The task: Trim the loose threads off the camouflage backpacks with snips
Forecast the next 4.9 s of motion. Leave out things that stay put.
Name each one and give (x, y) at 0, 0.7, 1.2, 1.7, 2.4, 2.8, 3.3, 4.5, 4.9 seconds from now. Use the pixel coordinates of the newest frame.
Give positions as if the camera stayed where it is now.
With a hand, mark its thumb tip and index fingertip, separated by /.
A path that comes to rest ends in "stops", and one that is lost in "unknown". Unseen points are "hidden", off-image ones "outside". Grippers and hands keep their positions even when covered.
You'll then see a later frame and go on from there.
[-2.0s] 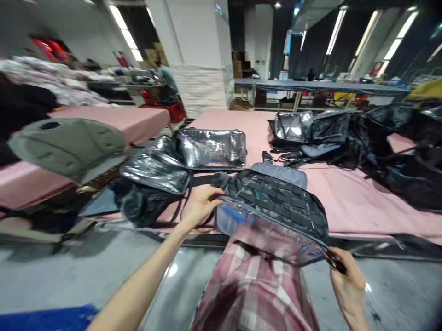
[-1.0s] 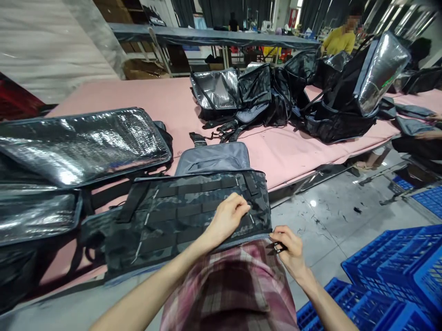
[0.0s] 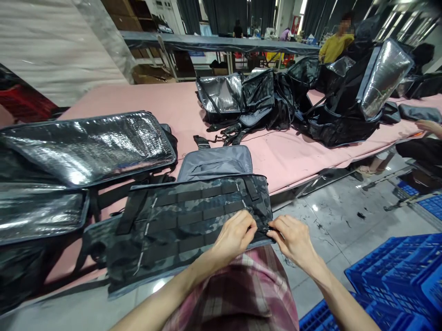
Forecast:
camouflage backpack with webbing straps: (193, 223) (193, 228) (195, 224) (193, 229) (193, 230) (194, 232) (194, 232) (195, 234) (197, 233)
black thread snips: (270, 230) (254, 202) (286, 184) (280, 190) (275, 190) (273, 194) (279, 191) (272, 195) (268, 197)
left hand: (254, 226)/(255, 233) (261, 233)/(257, 240) (253, 193)/(256, 180) (257, 189)/(262, 189) (255, 192)/(261, 190) (255, 195)/(262, 195) (256, 194)/(261, 195) (258, 197)/(261, 198) (261, 200)/(264, 202)
right hand: (268, 231)/(269, 229) (259, 200)/(253, 199) (271, 186)/(268, 187) (276, 193)/(278, 186) (276, 194)/(276, 189) (277, 196)/(276, 191) (276, 194)/(276, 190) (275, 198)/(275, 194) (272, 200)/(270, 196)

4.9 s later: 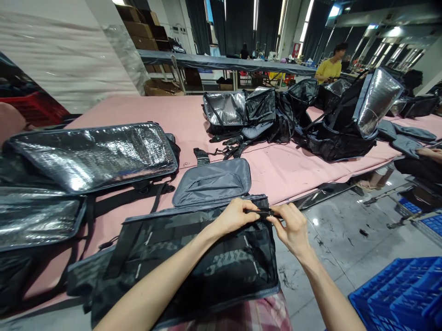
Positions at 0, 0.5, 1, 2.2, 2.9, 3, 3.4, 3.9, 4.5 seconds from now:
black thread snips: (267, 212) (284, 213) (277, 220) (290, 211) (281, 199) (272, 212) (264, 222) (264, 226) (272, 215)
left hand: (260, 216)/(262, 218) (259, 212)/(263, 210) (257, 215)/(261, 212) (261, 211)/(262, 216) (257, 208)/(258, 207) (252, 213)/(253, 209) (252, 229)/(252, 229) (251, 226)/(253, 225) (234, 226)/(238, 217)
right hand: (271, 216)/(269, 212) (284, 215)/(284, 209) (280, 223)/(277, 218) (285, 214)/(284, 211) (277, 205)/(275, 203) (266, 217)/(265, 207) (256, 220)/(259, 225) (259, 233)/(258, 222) (261, 218)/(263, 223)

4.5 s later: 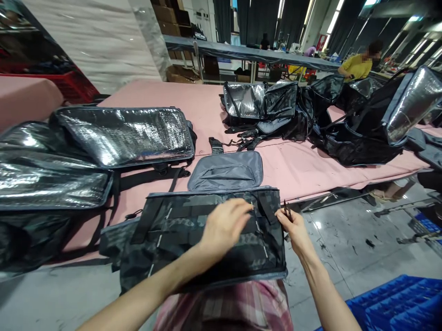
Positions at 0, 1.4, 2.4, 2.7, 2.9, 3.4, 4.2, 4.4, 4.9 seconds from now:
camouflage backpack with webbing straps: (207, 235) (200, 235) (210, 225) (202, 227) (201, 228) (182, 229) (199, 221) stops
black thread snips: (287, 211) (277, 222) (165, 228) (173, 240) (170, 248) (168, 226) (160, 219) stops
left hand: (250, 217)/(255, 209) (258, 231)/(257, 237) (136, 234)/(138, 223) (156, 278)/(143, 277) (147, 270)/(145, 282) (110, 262)/(128, 272) (143, 234)/(145, 222) stops
right hand: (277, 213)/(276, 218) (277, 223)/(276, 219) (162, 233)/(162, 225) (172, 244)/(175, 234) (168, 254)/(171, 246) (163, 236)/(168, 232) (160, 220)/(163, 216) (159, 218)/(158, 216) (157, 222)/(160, 220)

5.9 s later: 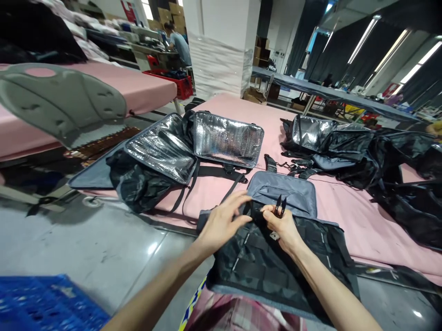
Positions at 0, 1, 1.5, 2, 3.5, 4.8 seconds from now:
black thread snips: (280, 207) (275, 218) (283, 216) (272, 217) (257, 236) (267, 216)
left hand: (245, 216)/(249, 204) (258, 217)/(259, 217) (260, 222)/(261, 223) (254, 221)/(263, 224) (246, 231)/(247, 236) (223, 207)/(227, 198)
right hand: (263, 212)/(261, 213) (277, 221)/(278, 216) (286, 210)/(282, 210) (262, 225)/(267, 232) (259, 238)/(259, 234) (258, 216)/(266, 225)

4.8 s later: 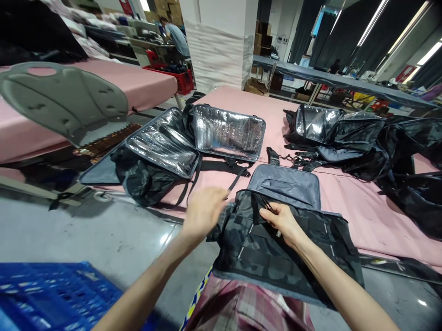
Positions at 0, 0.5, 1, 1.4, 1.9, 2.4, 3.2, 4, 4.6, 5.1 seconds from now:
camouflage backpack with webbing straps: (285, 244) (283, 243) (282, 244) (282, 244) (284, 247) (280, 244) (291, 252) (298, 251) (293, 248) (292, 251)
black thread snips: (269, 209) (258, 212) (245, 221) (268, 207) (255, 208) (287, 194) (353, 240) (347, 253) (343, 245) (302, 184)
left hand: (225, 200)/(229, 190) (232, 231)/(230, 227) (232, 226)/(234, 224) (234, 226)/(234, 224) (234, 216)/(232, 224) (228, 216)/(228, 207) (273, 195)/(266, 190) (292, 193)/(292, 194) (270, 198)/(271, 192) (269, 197)/(272, 200)
right hand: (260, 209)/(268, 217) (250, 212)/(253, 221) (247, 220)/(240, 220) (256, 207)/(255, 214) (244, 210)/(251, 216) (283, 199)/(280, 199) (338, 237)/(338, 239) (336, 248)/(335, 251) (333, 241)/(332, 242) (289, 199)/(280, 184)

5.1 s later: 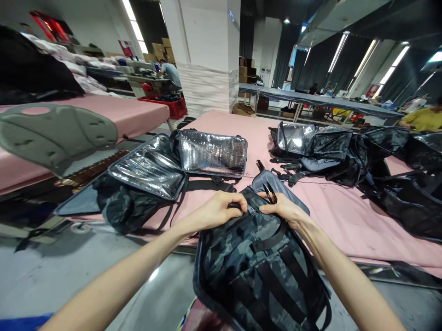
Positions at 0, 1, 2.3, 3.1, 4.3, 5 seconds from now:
camouflage backpack with webbing straps: (261, 262) (260, 266) (263, 270) (272, 278) stops
black thread snips: (270, 195) (269, 207) (274, 204) (279, 242) (276, 242) (273, 242)
left hand: (239, 210)/(243, 213) (247, 217)/(244, 224) (242, 245)/(241, 227) (261, 274)/(266, 273) (259, 276)/(266, 276) (258, 275)/(266, 272)
right hand: (258, 210)/(253, 197) (265, 210)/(268, 193) (261, 210)/(268, 217) (283, 243)/(285, 241) (282, 240)/(285, 239) (277, 231)/(280, 233)

